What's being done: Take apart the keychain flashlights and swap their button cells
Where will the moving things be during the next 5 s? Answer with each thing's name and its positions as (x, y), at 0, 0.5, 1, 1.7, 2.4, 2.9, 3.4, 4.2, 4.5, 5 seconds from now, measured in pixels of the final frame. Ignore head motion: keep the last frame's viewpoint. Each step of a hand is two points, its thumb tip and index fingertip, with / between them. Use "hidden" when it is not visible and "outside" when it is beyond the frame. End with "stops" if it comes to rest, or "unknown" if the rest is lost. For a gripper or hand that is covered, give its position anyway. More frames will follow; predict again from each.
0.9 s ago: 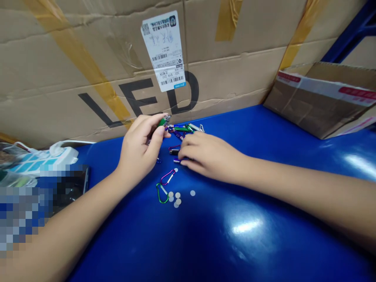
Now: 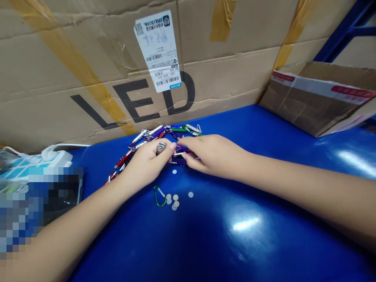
green keychain flashlight: (161, 147) (170, 156) (173, 153) (181, 159) (181, 155) (178, 152) hidden hidden hidden hidden
purple carabiner clip: (181, 152) (186, 158) (189, 154) (188, 151) (186, 146) (186, 152) (157, 161) (156, 166) stops
purple keychain flashlight: (184, 163) (184, 163) (184, 163) (184, 163) (184, 163) (184, 163) (184, 163) (184, 163) (180, 162) (170, 148)
left hand: (178, 144)/(170, 160) (184, 148)/(175, 164) (187, 150)/(182, 162) (188, 160)/(183, 171) (187, 156)/(180, 168) (181, 155)/(182, 154) (150, 163)/(147, 168) (150, 165)/(148, 166) (167, 166)/(167, 163) (175, 139)/(170, 134)
right hand: (185, 154)/(182, 148) (190, 158)/(192, 154) (190, 155)/(192, 148) (191, 153)/(193, 148) (189, 149)/(195, 144) (190, 155)/(194, 149) (187, 167)/(188, 159) (186, 166)/(189, 159) (189, 164)/(191, 160) (176, 169)/(178, 161)

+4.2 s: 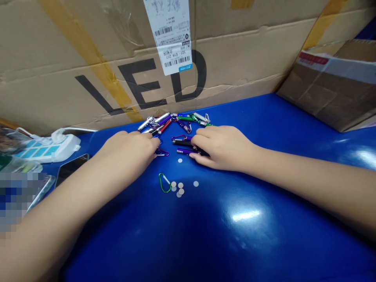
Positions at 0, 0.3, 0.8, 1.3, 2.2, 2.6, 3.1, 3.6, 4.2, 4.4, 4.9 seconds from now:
purple keychain flashlight: (186, 152) (187, 150) (178, 132) (180, 131) (183, 145) stops
silver button cell: (180, 185) (180, 185) (180, 185) (181, 184) (187, 143) (186, 142) (187, 140) hidden hidden hidden hidden
silver button cell: (182, 191) (182, 191) (182, 191) (182, 191) (182, 191) (182, 191) (181, 194) (187, 141) stops
left hand: (155, 152)/(153, 153) (173, 154)/(172, 151) (183, 124)/(177, 120) (187, 139)/(188, 119) (185, 149)/(191, 145) (186, 148)/(190, 144) (188, 146)/(192, 143) (186, 148)/(191, 143) (187, 149)/(191, 144) (189, 149)/(192, 144) (190, 147)/(191, 144)
right hand: (192, 155)/(196, 148) (195, 153)/(198, 150) (183, 156)/(184, 149) (184, 183)/(181, 186) (192, 145)/(187, 140) (192, 155)/(189, 150) (183, 198)/(183, 194) (194, 143)/(191, 141) (188, 156)/(186, 151) (180, 186)/(180, 182) (179, 189)/(177, 188)

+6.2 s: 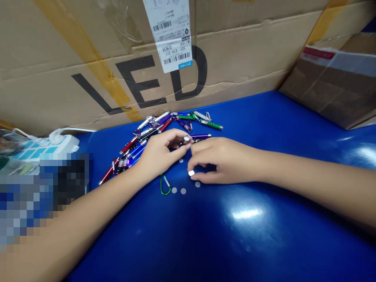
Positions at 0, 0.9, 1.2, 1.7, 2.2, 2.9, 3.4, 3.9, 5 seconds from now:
purple keychain flashlight: (184, 142) (185, 142) (185, 142) (184, 144) (185, 142) (184, 143) (183, 140) (170, 125) (183, 133)
silver flashlight end cap: hidden hidden hidden hidden hidden hidden hidden (197, 147) (196, 126)
silver button cell: (192, 173) (192, 174) (192, 174) (192, 174) (192, 174) (194, 139) (185, 135) hidden hidden
silver button cell: (197, 184) hidden hidden (189, 140) (188, 140) (188, 141) hidden hidden hidden
left hand: (190, 145)/(190, 141) (191, 147)/(191, 143) (191, 148)/(191, 143) (189, 147)/(193, 143) (190, 147)/(192, 142) (188, 147)/(193, 143) (189, 144)/(189, 139) (178, 133)/(171, 116) (185, 139)/(188, 130)
right hand: (193, 175)/(191, 174) (202, 178)/(201, 184) (196, 163)/(196, 168) (192, 138)/(193, 143) (196, 177)/(195, 171) (196, 141)/(193, 140) (195, 142)/(189, 136) (202, 149)/(198, 149) (203, 128)/(195, 129)

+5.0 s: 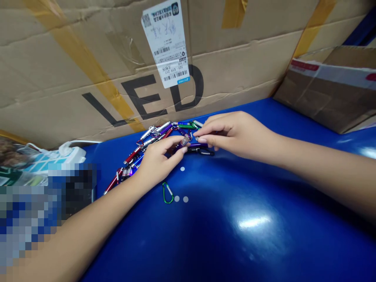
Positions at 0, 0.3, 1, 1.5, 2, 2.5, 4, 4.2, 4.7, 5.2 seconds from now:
purple keychain flashlight: (183, 143) (152, 117) (187, 148) (188, 152) (188, 152) (191, 153) (189, 154) (188, 153) (188, 161) (191, 155)
silver flashlight end cap: (196, 137) (198, 134) (193, 145) (193, 149) (194, 151) (196, 153) (195, 154) (195, 151) (197, 157) (197, 153)
left hand: (186, 148)/(189, 141) (160, 122)/(159, 114) (188, 157)/(194, 151) (192, 158)/(199, 153) (191, 157)/(197, 153) (188, 158)/(196, 151) (188, 157)/(192, 151) (189, 156)/(193, 150) (194, 167)/(198, 170) (191, 158)/(196, 153)
right hand: (201, 139)/(194, 140) (199, 136)/(196, 136) (197, 144)/(195, 148) (198, 148)/(196, 153) (195, 149)/(201, 155) (196, 146)/(203, 161) (196, 149)/(207, 162) (196, 145)/(206, 162) (202, 160)/(211, 163) (199, 147)/(210, 162)

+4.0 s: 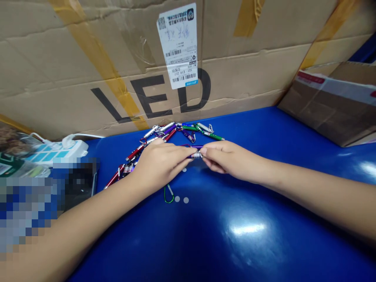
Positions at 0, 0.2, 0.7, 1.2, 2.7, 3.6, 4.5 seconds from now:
silver flashlight end cap: (199, 155) (199, 153) (200, 159) (201, 154) (202, 155) (203, 150) (205, 150)
left hand: (191, 158)/(196, 153) (192, 157)/(197, 151) (197, 168)/(201, 171) (195, 159)/(199, 155) (195, 159)/(200, 150) (195, 155)/(188, 157) (194, 149)/(191, 156)
right hand: (200, 150)/(210, 164) (200, 146)/(209, 164) (205, 162)/(214, 165) (204, 149)/(213, 164) (199, 149)/(211, 163) (201, 142)/(213, 159) (201, 142)/(214, 160)

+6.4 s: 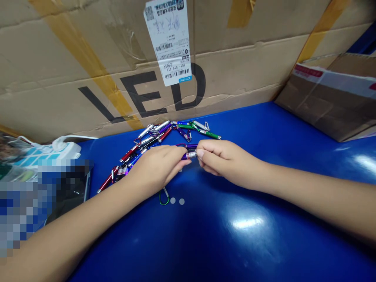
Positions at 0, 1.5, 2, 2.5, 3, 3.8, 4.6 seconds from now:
green keychain flashlight: hidden hidden hidden (147, 167) (168, 162) (175, 151) (181, 165)
purple carabiner clip: hidden hidden hidden (161, 161) (185, 155) (193, 151) (196, 143)
purple keychain flashlight: (187, 156) (188, 157) (186, 161) (187, 168) (188, 159) stops
silver flashlight end cap: (194, 154) (193, 156) (193, 160) (198, 164) hidden hidden hidden
left hand: (190, 160)/(183, 161) (189, 160)/(182, 161) (189, 166)/(175, 167) (151, 166)/(142, 164) (174, 164)/(175, 159) (180, 152)/(187, 147) (187, 166)/(184, 163)
right hand: (196, 153)/(206, 165) (194, 152)/(207, 165) (194, 157)/(206, 170) (203, 161)/(213, 167) (186, 168)/(181, 150) (192, 155)/(205, 162) (199, 147)/(202, 151)

